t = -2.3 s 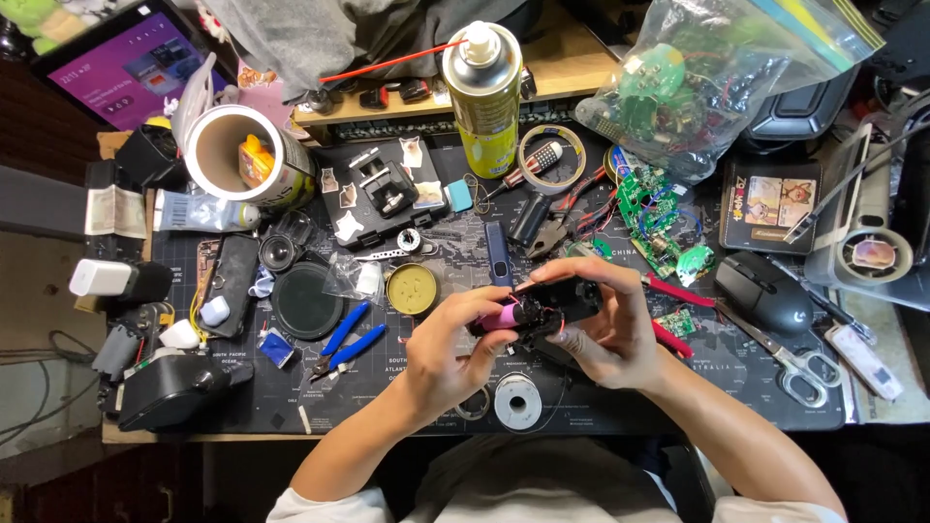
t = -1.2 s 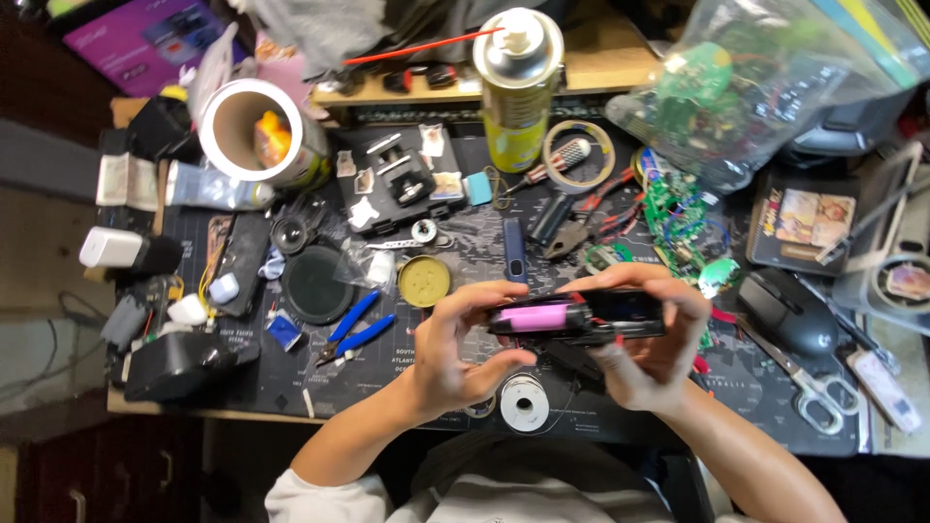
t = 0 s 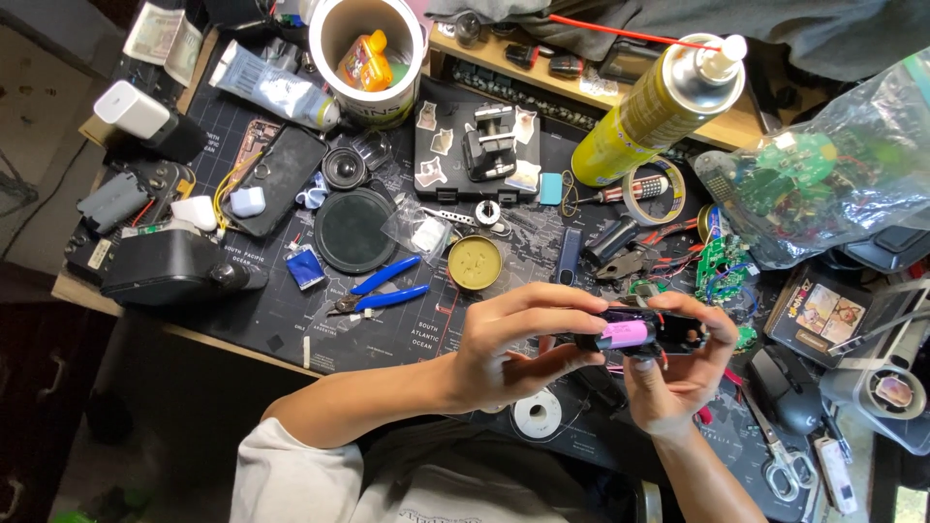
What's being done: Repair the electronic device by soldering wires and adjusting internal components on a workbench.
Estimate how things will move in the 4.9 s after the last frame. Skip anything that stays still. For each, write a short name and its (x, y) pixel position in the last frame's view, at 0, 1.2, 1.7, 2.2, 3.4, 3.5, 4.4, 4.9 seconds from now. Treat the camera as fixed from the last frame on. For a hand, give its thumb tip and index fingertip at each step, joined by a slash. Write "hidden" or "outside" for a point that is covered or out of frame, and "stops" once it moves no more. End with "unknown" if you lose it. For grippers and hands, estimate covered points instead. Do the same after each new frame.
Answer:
pink battery and circuit assembly: (622, 334) (603, 331) (605, 341) (605, 344) (590, 336) stops
black plastic device casing: (673, 333) (647, 349) hidden hidden hidden hidden (630, 371) (630, 371)
left hand: (596, 360)/(597, 327) (597, 357)/(583, 304) (611, 371)/(602, 319) (610, 370)/(605, 325) (596, 353)/(631, 280) (590, 348)/(612, 281) (587, 360)/(589, 338) (578, 354)/(581, 332)
right hand: (644, 354)/(698, 316) (616, 368)/(655, 322) (620, 354)/(627, 327) (626, 351)/(618, 333) (594, 340)/(624, 327) (588, 341)/(619, 327) (630, 338)/(618, 333) (629, 331)/(623, 329)

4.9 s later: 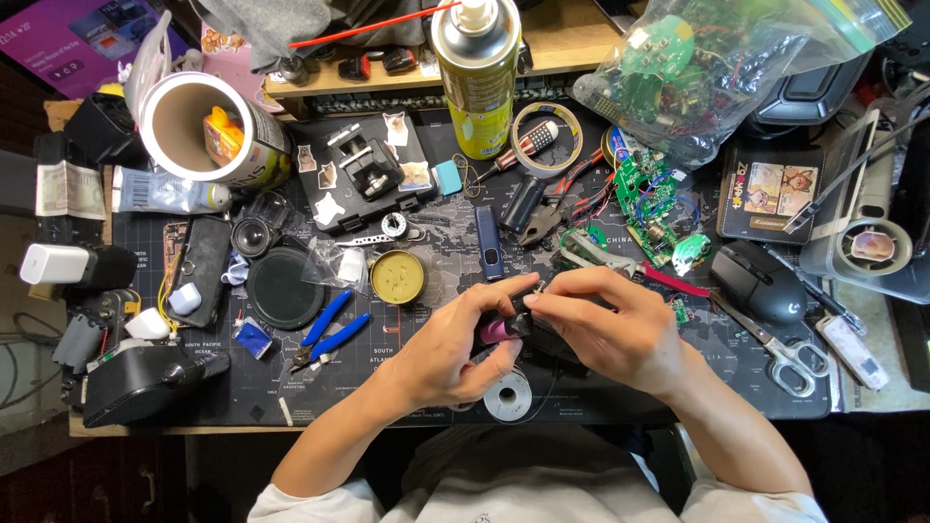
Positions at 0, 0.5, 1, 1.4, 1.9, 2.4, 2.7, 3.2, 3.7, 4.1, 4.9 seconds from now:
pink battery and circuit assembly: (504, 324) (502, 324) (503, 326) (501, 317) (502, 289) (502, 283) (502, 277) (502, 275) (499, 272) (513, 290) (519, 354)
red-handled wire stripper: (620, 267) (620, 267) (620, 267) (620, 267) (620, 267) (620, 267) (620, 267) (620, 267) (620, 267) (620, 266) (614, 360)
left hand: (512, 338)/(504, 318) (509, 339)/(499, 321) (510, 341)/(502, 322) (506, 336)/(499, 313) (502, 305)/(493, 286) (510, 289)/(498, 269) (495, 279)/(499, 250) (491, 274)/(500, 246) (509, 282)/(493, 253) (522, 308)/(512, 277) (520, 365)/(521, 341)
right hand: (541, 302)/(529, 305) (543, 308)/(542, 298) (540, 316)/(545, 298) (547, 290)/(530, 289) (535, 270)/(532, 266) (532, 268)/(525, 266) (530, 259)/(524, 259) (537, 251)/(528, 253) (599, 241)/(587, 227) (612, 299)/(636, 241) (599, 385)/(611, 366)

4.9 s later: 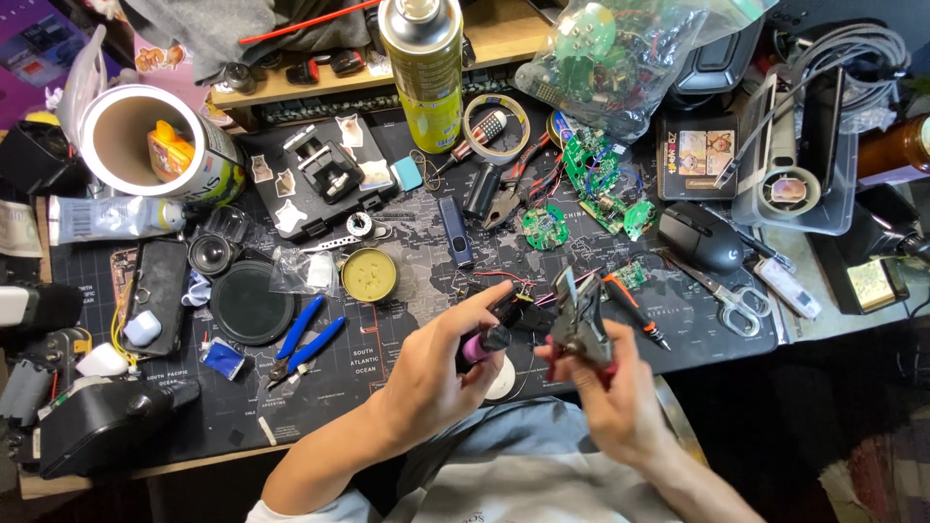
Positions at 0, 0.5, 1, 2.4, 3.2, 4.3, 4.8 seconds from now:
pink battery and circuit assembly: (491, 334) (509, 351) (519, 354) (446, 283) (293, 312) (412, 306) (438, 306)
red-handled wire stripper: (580, 331) (556, 338) (559, 338) (600, 235) (591, 256) stops
blue-handled flush cutters: (302, 343) (302, 343) (302, 343) (302, 343) (302, 343) (534, 234) (493, 249)
left hand: (493, 346)/(491, 321) (501, 362)/(506, 352) (510, 360)/(515, 360) (457, 302)/(469, 264) (318, 312)/(303, 301) (440, 305)/(439, 291) (456, 310)/(458, 300)
right hand: (569, 357)/(578, 339) (552, 360)/(567, 299) (550, 354)/(578, 294) (596, 257)/(610, 202) (456, 341)/(446, 336) (525, 236)/(538, 225) (513, 300)/(565, 282)

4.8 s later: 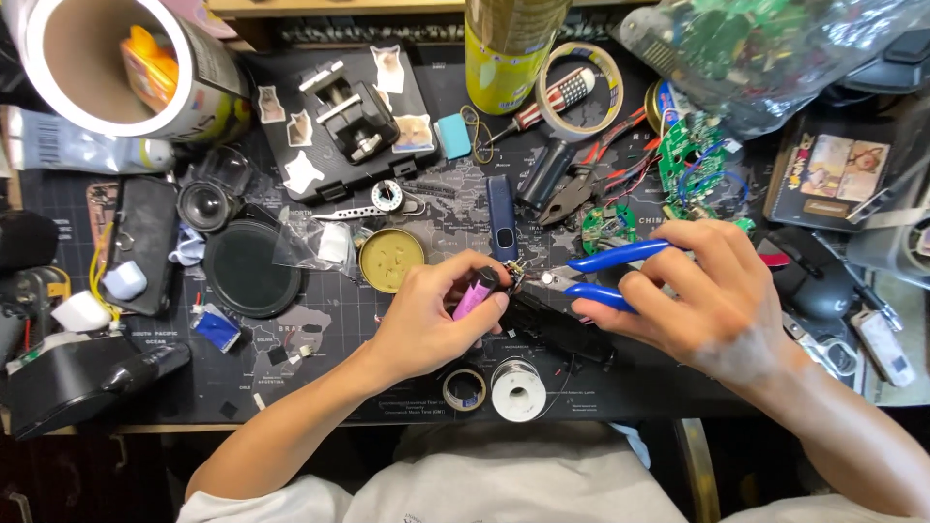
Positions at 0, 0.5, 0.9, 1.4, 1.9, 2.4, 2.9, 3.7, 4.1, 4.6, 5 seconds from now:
blue-handled flush cutters: (599, 276) (584, 253) (583, 246) (578, 243) (575, 243) (576, 243) (573, 247) (573, 250) (573, 250) (571, 250) (565, 245)
right hand: (574, 302)/(644, 295) (561, 302)/(631, 293) (559, 297)/(629, 286) (558, 296)/(628, 282) (558, 296)/(628, 282) (557, 296)/(634, 287) (558, 296)/(628, 282) (558, 296)/(631, 284) (555, 298)/(631, 285) (549, 295)/(628, 294) (536, 300)/(612, 295)

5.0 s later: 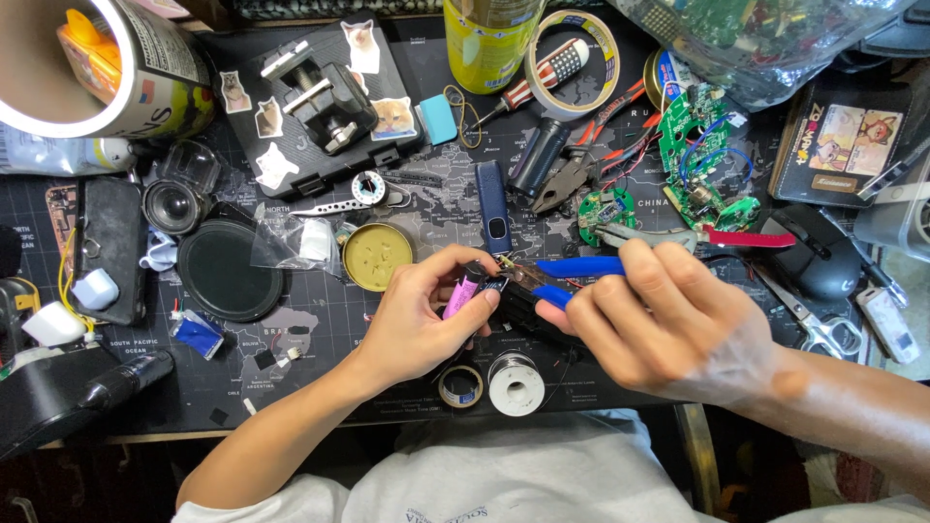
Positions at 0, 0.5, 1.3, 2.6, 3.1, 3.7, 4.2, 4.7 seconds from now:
pink battery and circuit assembly: (471, 288) (471, 285) (476, 298) (495, 297) (498, 297) (493, 302) (490, 296) (478, 299)
blue-handled flush cutters: (564, 279) (559, 278) (576, 283) (582, 291) (588, 295) (592, 300) (565, 285) (574, 299)
left hand: (496, 295)/(497, 278) (496, 291)/(495, 274) (502, 302)/(501, 290) (504, 288)/(518, 273) (504, 292)/(518, 274) (498, 298)/(513, 279) (500, 301)/(510, 278) (489, 298)/(503, 279)
right hand: (533, 314)/(613, 304) (528, 309)/(594, 294) (563, 313)/(636, 308) (586, 315)/(604, 302) (585, 323)/(609, 306) (593, 333)/(614, 317) (554, 301)/(586, 296) (552, 318)/(606, 319)

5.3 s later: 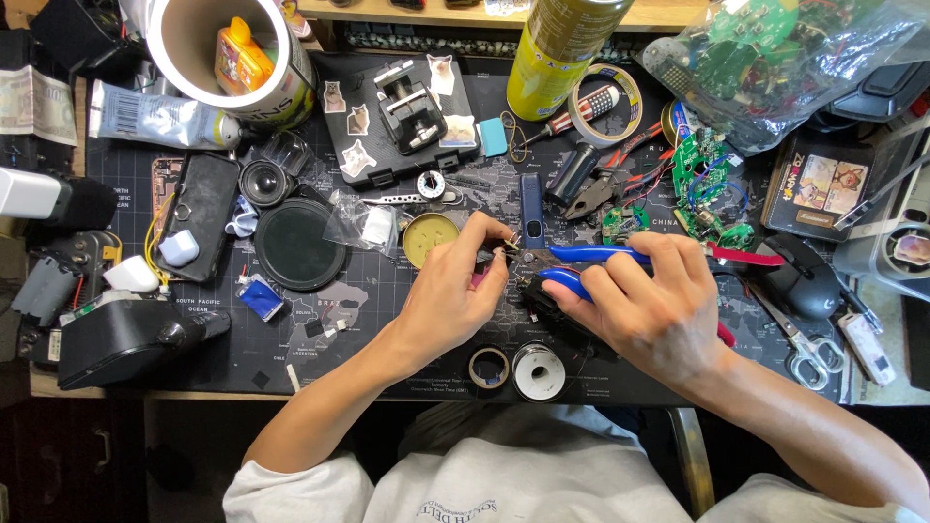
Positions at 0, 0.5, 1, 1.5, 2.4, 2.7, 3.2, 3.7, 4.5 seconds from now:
pink battery and circuit assembly: (491, 260) (492, 258) (491, 259) (493, 257) (503, 250) (507, 255) (520, 253) (518, 253) (482, 275)
blue-handled flush cutters: (573, 266) (571, 265) (570, 265) (570, 270) (587, 275) (604, 276) (566, 277) (558, 270) (598, 243)
left hand: (499, 259)/(513, 243) (500, 260)/(514, 244) (499, 259)/(513, 244) (500, 259)/(514, 243) (511, 244)/(528, 234) (520, 253)/(539, 238) (524, 251)/(542, 234) (525, 252)/(543, 238) (502, 268)/(515, 256)
right hand: (557, 279)/(603, 288) (557, 279)/(601, 286) (557, 279)/(602, 288) (562, 284)/(590, 290) (589, 281)/(592, 301) (605, 301)/(610, 299) (596, 279)/(566, 312) (575, 281)/(551, 307) (582, 250)/(607, 251)

